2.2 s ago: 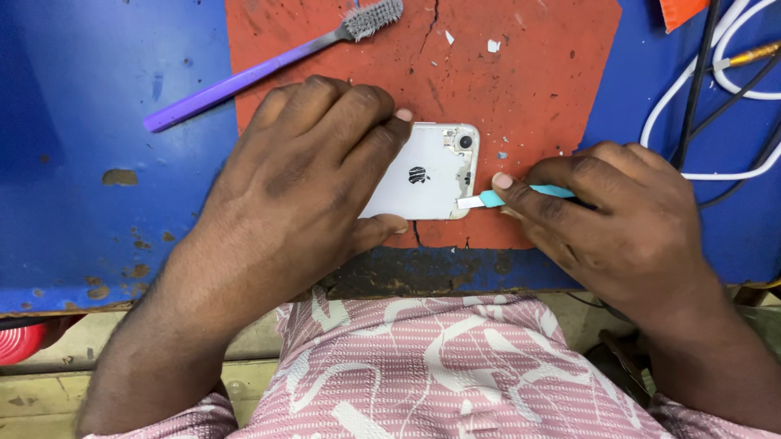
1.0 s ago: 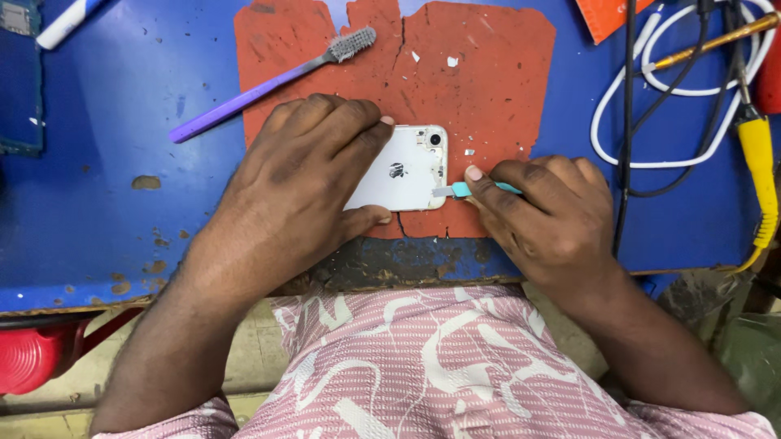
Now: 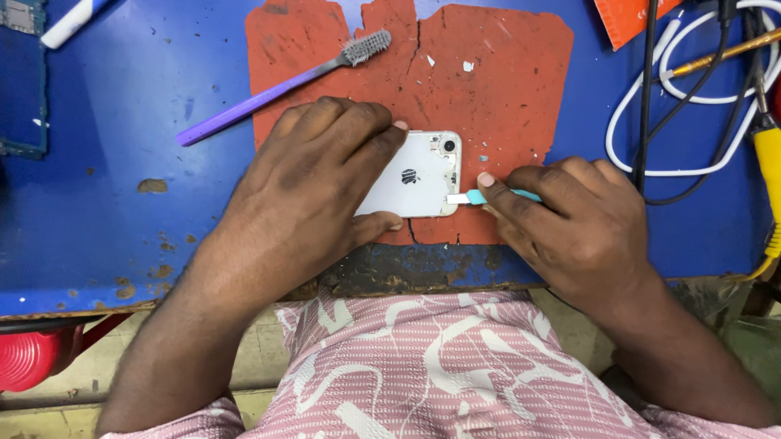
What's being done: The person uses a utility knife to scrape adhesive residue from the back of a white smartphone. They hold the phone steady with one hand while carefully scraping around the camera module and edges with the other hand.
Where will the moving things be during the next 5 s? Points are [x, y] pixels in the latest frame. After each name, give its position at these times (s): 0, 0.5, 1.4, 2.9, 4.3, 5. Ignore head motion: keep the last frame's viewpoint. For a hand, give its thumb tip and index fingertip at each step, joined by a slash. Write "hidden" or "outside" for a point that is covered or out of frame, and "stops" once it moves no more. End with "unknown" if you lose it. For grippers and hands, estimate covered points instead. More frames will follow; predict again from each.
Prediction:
teal utility knife: [525, 196] [517, 201] [522, 195] [513, 190] [506, 205] [514, 204]
right hand: [489, 212]/[485, 185] [482, 212]/[482, 188] [493, 216]/[482, 188] [490, 209]/[482, 187] [489, 213]/[477, 194] [484, 228]/[473, 194]

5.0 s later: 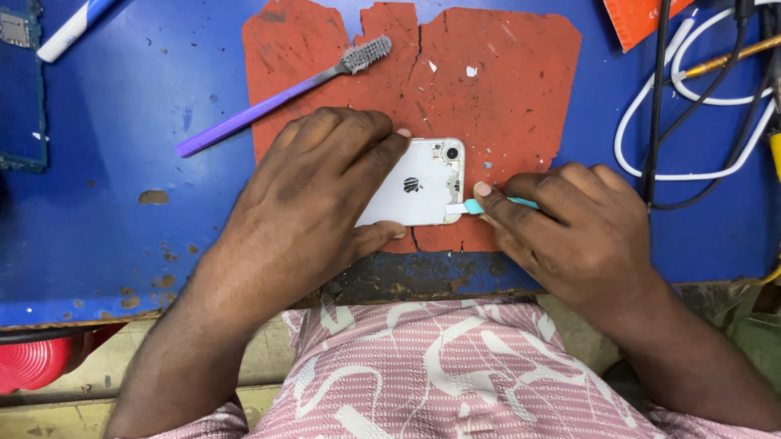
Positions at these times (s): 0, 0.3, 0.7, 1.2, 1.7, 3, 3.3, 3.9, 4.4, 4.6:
white smartphone: [372, 184] [373, 185] [368, 180] [370, 182] [379, 198] [383, 219] [382, 219] [378, 210] stops
teal utility knife: [522, 204] [520, 204] [513, 207] [542, 186] [539, 189] [535, 161] [524, 161] [513, 161] stops
left hand: [396, 247]/[401, 139] [397, 246]/[401, 144] [393, 240]/[398, 139] [396, 246]/[398, 135] [413, 245]/[385, 141] [393, 277]/[416, 165] [387, 276]/[416, 164] [389, 270]/[415, 161] stops
right hand: [491, 228]/[480, 194] [487, 226]/[479, 194] [491, 218]/[480, 193] [529, 186]/[527, 153] [559, 209]/[531, 147] [493, 182]/[474, 153] [489, 183]/[473, 157] [493, 175]/[472, 147] [501, 166]/[485, 140] [503, 165]/[491, 145]

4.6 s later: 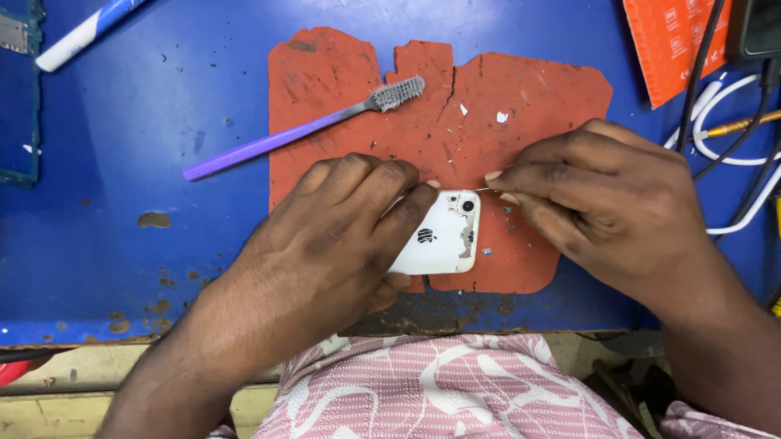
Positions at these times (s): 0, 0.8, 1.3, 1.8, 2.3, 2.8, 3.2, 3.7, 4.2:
teal utility knife: [525, 190] [549, 204] [537, 212] [540, 210] [535, 212] [524, 225] [536, 210] [525, 221] [538, 206]
left hand: [398, 295]/[431, 192] [398, 296]/[428, 193] [406, 301]/[442, 227] [404, 302]/[444, 229] [405, 293]/[443, 225] [406, 299]/[447, 227] [406, 297]/[447, 227] [402, 298]/[448, 226] [412, 290]/[425, 186]
right hand: [514, 197]/[505, 178] [498, 222]/[487, 192] [488, 230]/[482, 198] [487, 229]/[478, 195] [485, 234]/[477, 200] [493, 231]/[487, 202] [491, 232]/[482, 198] [507, 217]/[493, 185] [528, 206]/[523, 180]

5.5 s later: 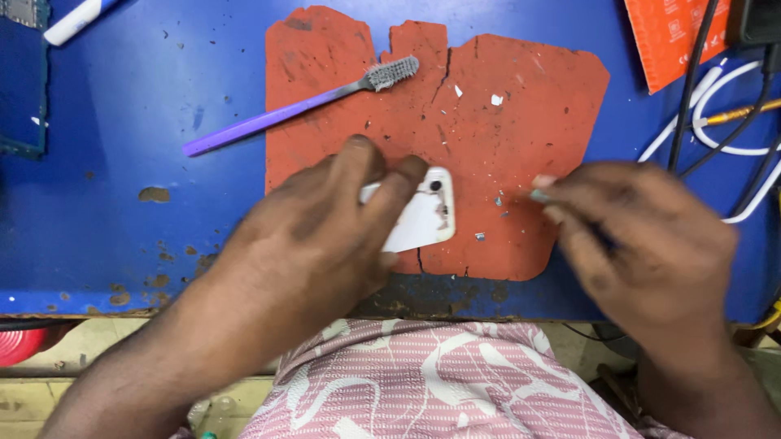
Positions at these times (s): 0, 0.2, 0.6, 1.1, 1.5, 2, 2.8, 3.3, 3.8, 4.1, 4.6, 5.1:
white smartphone: [372, 222] [345, 221] [344, 201] [374, 172] [370, 163] [370, 163] [377, 167] [393, 172] [400, 182] stops
teal utility knife: [561, 205] [522, 242] [534, 236] [552, 228] [484, 227] [460, 218] [541, 184] [519, 225] [516, 232] [544, 218] [536, 208] [542, 211]
purple toothbrush: [305, 105] [305, 105] [305, 105] [300, 87] [295, 99] stops
left hand: [388, 270]/[413, 168] [372, 278]/[376, 155] [368, 258]/[415, 151] [371, 213]/[442, 166] [488, 266]/[500, 176] [436, 257]/[467, 177] [377, 177]/[368, 103] [401, 170]/[414, 97] [406, 222]/[434, 154] [400, 211]/[425, 133] [407, 206]/[421, 121] [407, 210]/[421, 123]
right hand: [558, 209]/[546, 184] [502, 245]/[490, 226] [529, 210]/[520, 192] [553, 222]/[548, 166] [493, 244]/[511, 210] [495, 229]/[499, 192] [538, 197]/[522, 173] [522, 231]/[508, 198] [512, 231]/[502, 203] [503, 229]/[480, 205] [496, 226]/[475, 203] [493, 227]/[473, 202]

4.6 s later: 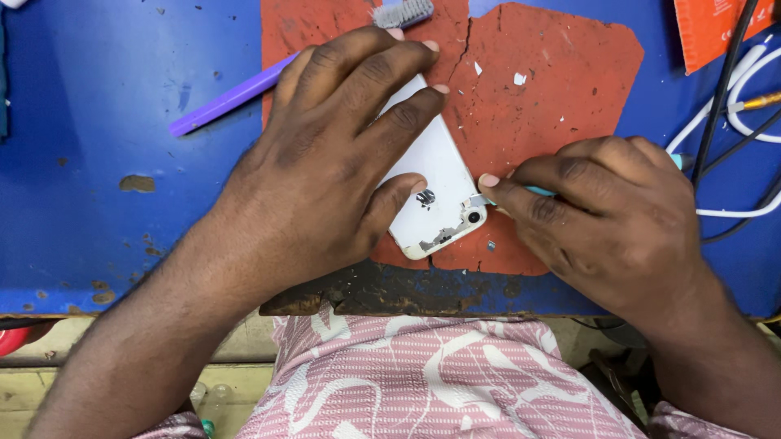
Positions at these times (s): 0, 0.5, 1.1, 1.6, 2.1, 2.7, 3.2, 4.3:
teal utility knife: [555, 191] [562, 194] [559, 196] [565, 192] [565, 199] [524, 239] [508, 238] [509, 236]
left hand: [416, 187]/[434, 94] [416, 191]/[434, 96] [413, 189]/[430, 93] [409, 190]/[429, 95] [409, 193]/[432, 103] [395, 261]/[439, 130] stops
right hand: [509, 209]/[490, 185] [507, 210]/[487, 183] [502, 212]/[486, 182] [505, 209]/[493, 182] [516, 215]/[498, 180] [499, 235]/[498, 191] [494, 246]/[492, 198] [494, 239]/[494, 192]

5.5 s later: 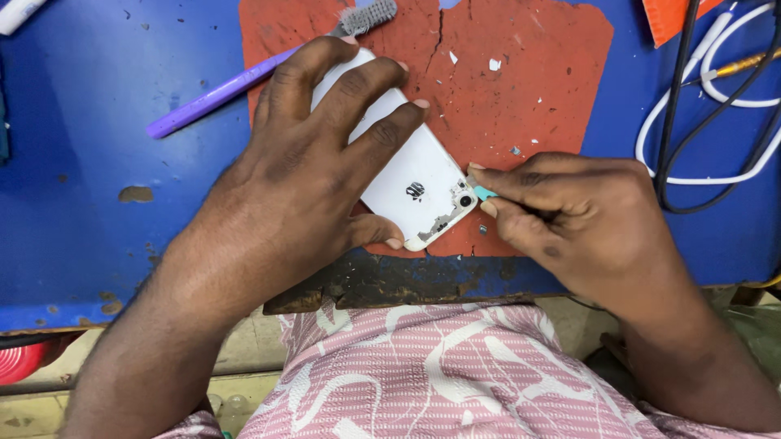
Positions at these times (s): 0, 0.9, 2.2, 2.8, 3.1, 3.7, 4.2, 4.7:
teal utility knife: [512, 205] [513, 219] [519, 211] [505, 214] [507, 210] [510, 201] [545, 213] [518, 199]
right hand: [496, 206]/[481, 171] [491, 223]/[484, 176] [496, 214]/[487, 168] [487, 220]/[479, 172] [485, 233]/[476, 170] [496, 207]/[477, 170] [516, 182]/[494, 151] [502, 202]/[489, 172]

